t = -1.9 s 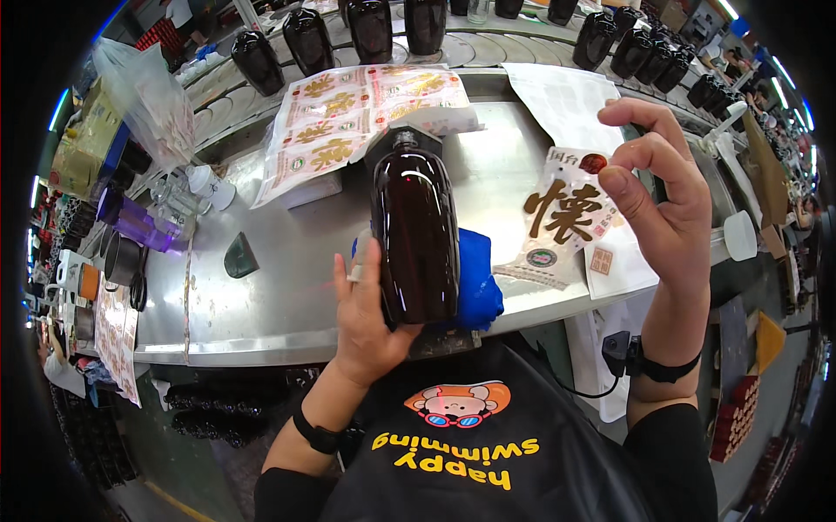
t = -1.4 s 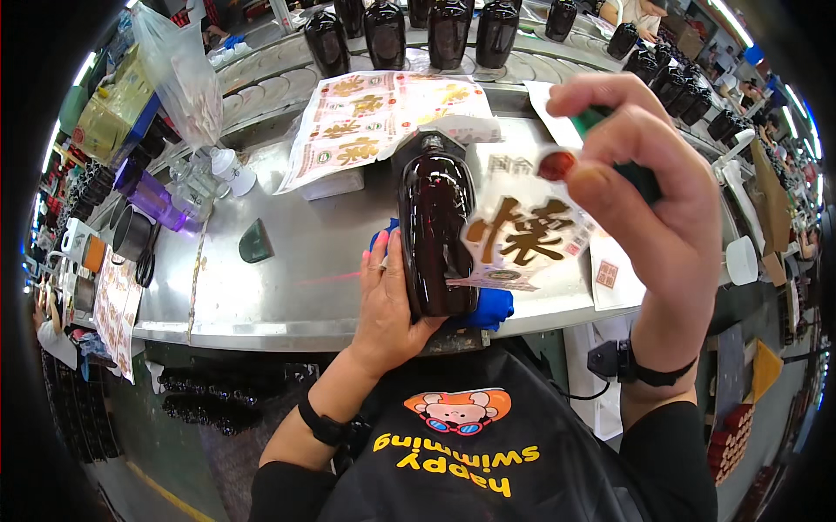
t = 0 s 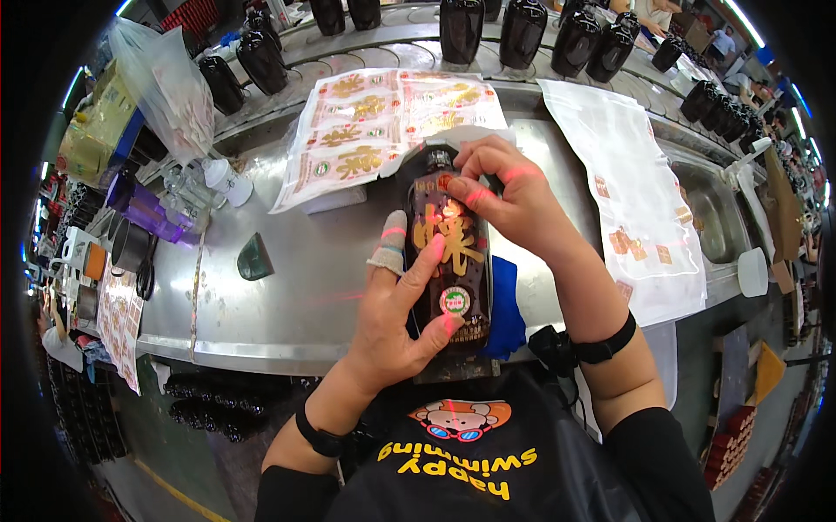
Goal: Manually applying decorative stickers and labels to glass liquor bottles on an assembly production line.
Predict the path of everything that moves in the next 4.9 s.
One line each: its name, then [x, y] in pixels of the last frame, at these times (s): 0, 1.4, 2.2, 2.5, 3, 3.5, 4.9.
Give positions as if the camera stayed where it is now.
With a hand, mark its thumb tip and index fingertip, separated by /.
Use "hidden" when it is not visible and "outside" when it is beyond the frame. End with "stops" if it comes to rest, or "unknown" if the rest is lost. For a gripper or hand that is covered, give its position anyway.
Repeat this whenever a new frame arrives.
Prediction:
green plastic scraper: hidden hidden [514, 226] [499, 217] stops
left hand: [458, 317]/[438, 240] [445, 337]/[426, 224] [436, 257]/[431, 213] [418, 210]/[407, 180] [434, 216]/[415, 180] stops
right hand: [451, 187]/[466, 182] [470, 323]/[488, 212] [469, 266]/[470, 201] [467, 218]/[476, 177] [467, 220]/[470, 178] [457, 229]/[469, 182] [469, 215]/[470, 180]

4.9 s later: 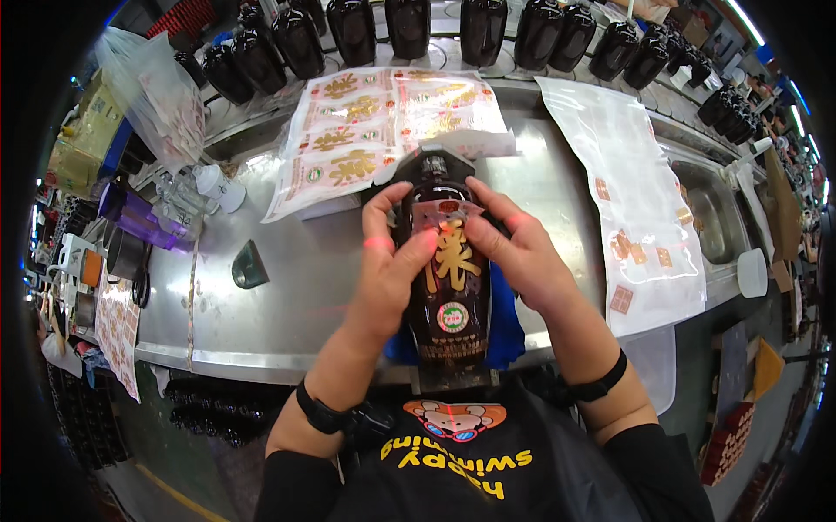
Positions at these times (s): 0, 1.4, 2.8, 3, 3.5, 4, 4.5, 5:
green plastic scraper: [495, 226] [502, 249] hidden hidden [510, 244] [527, 243] [457, 410] [486, 323]
left hand: [432, 230]/[411, 185] [437, 232]/[434, 178] [438, 294]/[391, 223] [447, 315]/[386, 227] [456, 321]/[445, 241] [473, 367]/[473, 298] [377, 330]/[363, 276] [430, 327]/[392, 256]
right hand: [467, 224]/[467, 185] [467, 268]/[487, 191] [470, 306]/[486, 221] [468, 327]/[486, 226] [469, 290]/[466, 223] [497, 266]/[515, 196] [477, 407]/[469, 397] [486, 318]/[490, 306]

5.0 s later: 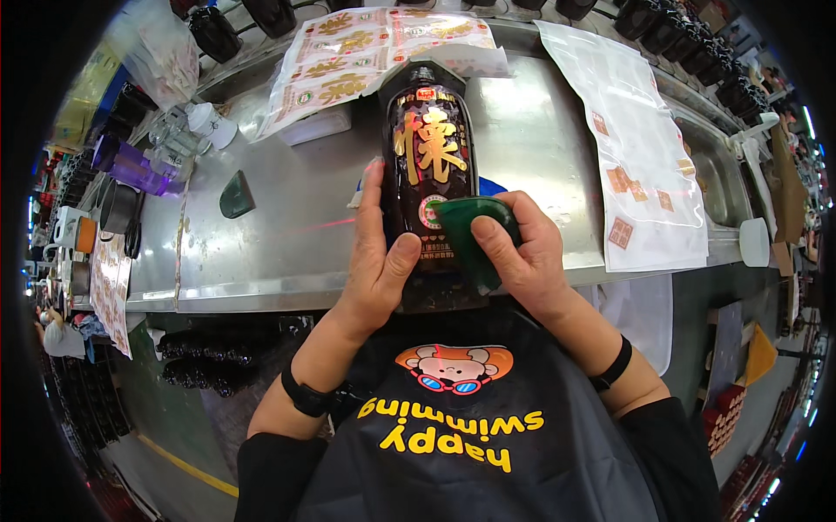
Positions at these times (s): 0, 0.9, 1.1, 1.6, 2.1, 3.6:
gold character decal label: [432, 167] [435, 165] [438, 171] [436, 168] [434, 181] [440, 185]
green plastic scraper: [475, 235] [488, 178] [487, 156] [519, 136] hidden [430, 69]
left hand: [414, 233]/[378, 168] [447, 268]/[400, 147] [429, 235]/[421, 141] [430, 142]/[435, 98] [400, 100]/[410, 94] [429, 129]/[419, 108]
right hand: [474, 226]/[479, 218] [490, 153]/[484, 165] [493, 135]/[487, 142] [519, 117]/[516, 109] [487, 154]/[454, 106] [412, 70]/[410, 53]

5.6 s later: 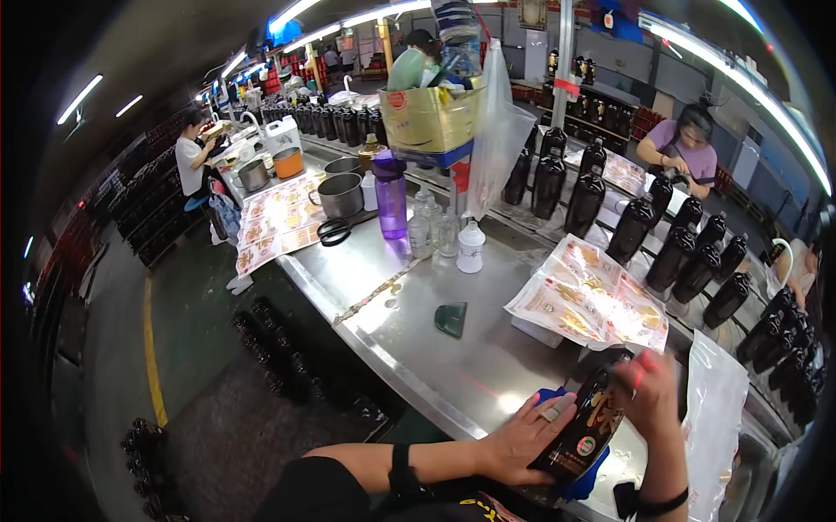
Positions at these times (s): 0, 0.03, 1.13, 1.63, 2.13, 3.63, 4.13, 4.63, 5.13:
green plastic scraper: [610, 394] [610, 395] [608, 451] [568, 489] [600, 460] [603, 463] [575, 474] [590, 469] [569, 480]
right hand: [612, 387]/[619, 374] [606, 400]/[611, 388] [596, 466]/[611, 449] [560, 496]/[571, 487] [613, 447]/[607, 451] [620, 446]/[613, 451] [571, 483]/[580, 469] [579, 474]/[594, 463] [561, 486]/[576, 475]

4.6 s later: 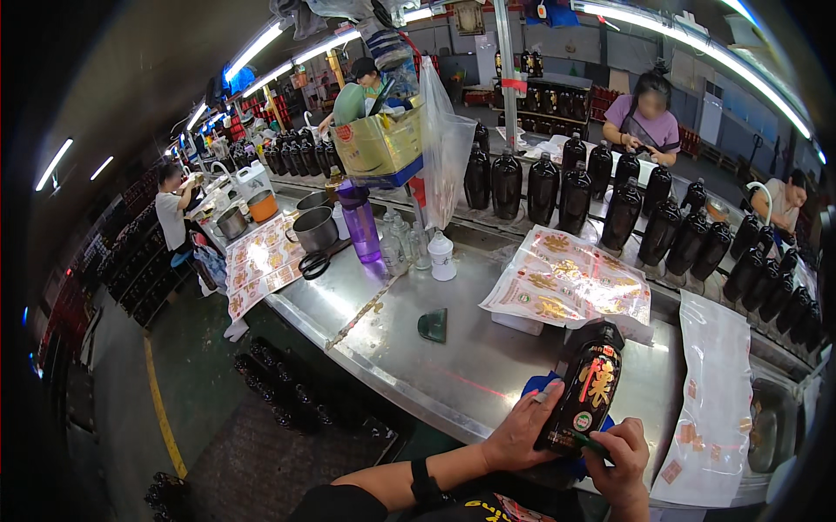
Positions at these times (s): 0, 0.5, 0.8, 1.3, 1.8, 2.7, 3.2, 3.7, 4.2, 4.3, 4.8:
green plastic scraper: [593, 445] [574, 460] [603, 429] [612, 415] [608, 387] [610, 399] [616, 402] [627, 408] [625, 412] [624, 412] [627, 393]
left hand: [563, 452]/[558, 384] [563, 453]/[558, 383] [566, 465]/[588, 416] [562, 445]/[573, 381] [578, 407]/[590, 362] [576, 394]/[595, 357] [584, 414]/[605, 378] [577, 440]/[598, 410] [598, 399]/[613, 377] [605, 387]/[615, 369] [610, 336]/[614, 328]
right hand: [584, 452]/[594, 438] [567, 467]/[578, 453] [608, 415]/[609, 417] [622, 396]/[618, 398] [618, 378]/[616, 375] [623, 385]/[609, 383] [629, 388]/[620, 387] [641, 395]/[633, 393] [634, 399]/[629, 396] [631, 400]/[627, 397] [627, 386]/[628, 381]

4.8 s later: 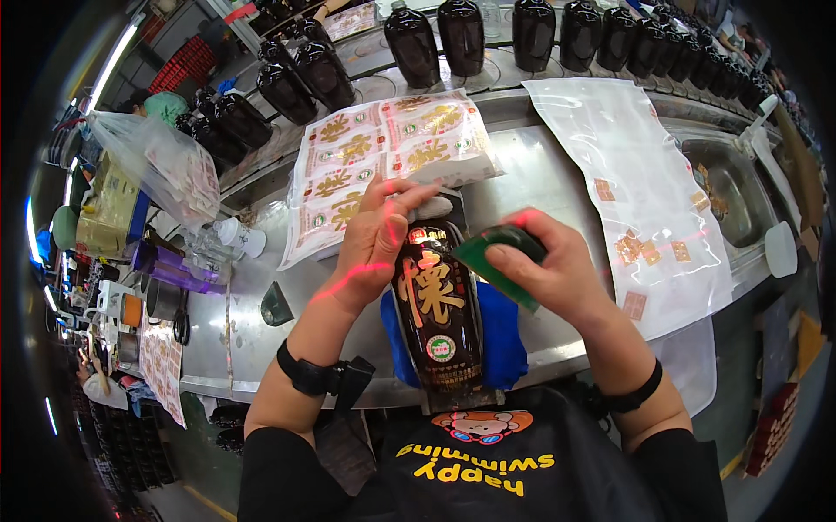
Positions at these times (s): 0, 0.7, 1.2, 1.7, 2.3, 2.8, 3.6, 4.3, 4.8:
gold character decal label: [434, 301] [453, 296] [460, 277] [453, 292] [446, 297] [446, 291] [442, 285] [442, 286] [458, 281]
green plastic scraper: [498, 261] [409, 173] [459, 373] [402, 317] [529, 288] [435, 361] [485, 422] [511, 321] [452, 406]
left hand: [404, 219]/[430, 188] [464, 387]/[398, 305] [463, 380]/[404, 305] [468, 378]/[402, 303] [434, 335]/[431, 257] [447, 399]/[392, 299] [455, 378]/[393, 309] [437, 380]/[397, 302] [462, 365]/[399, 309]
right hand: [489, 255]/[493, 242] [402, 185]/[410, 167] [445, 355]/[426, 338] [421, 324]/[426, 321] [527, 285]/[531, 278] [473, 373]/[436, 368] [490, 429]/[480, 418] [503, 316]/[510, 301] [484, 409]/[457, 415]

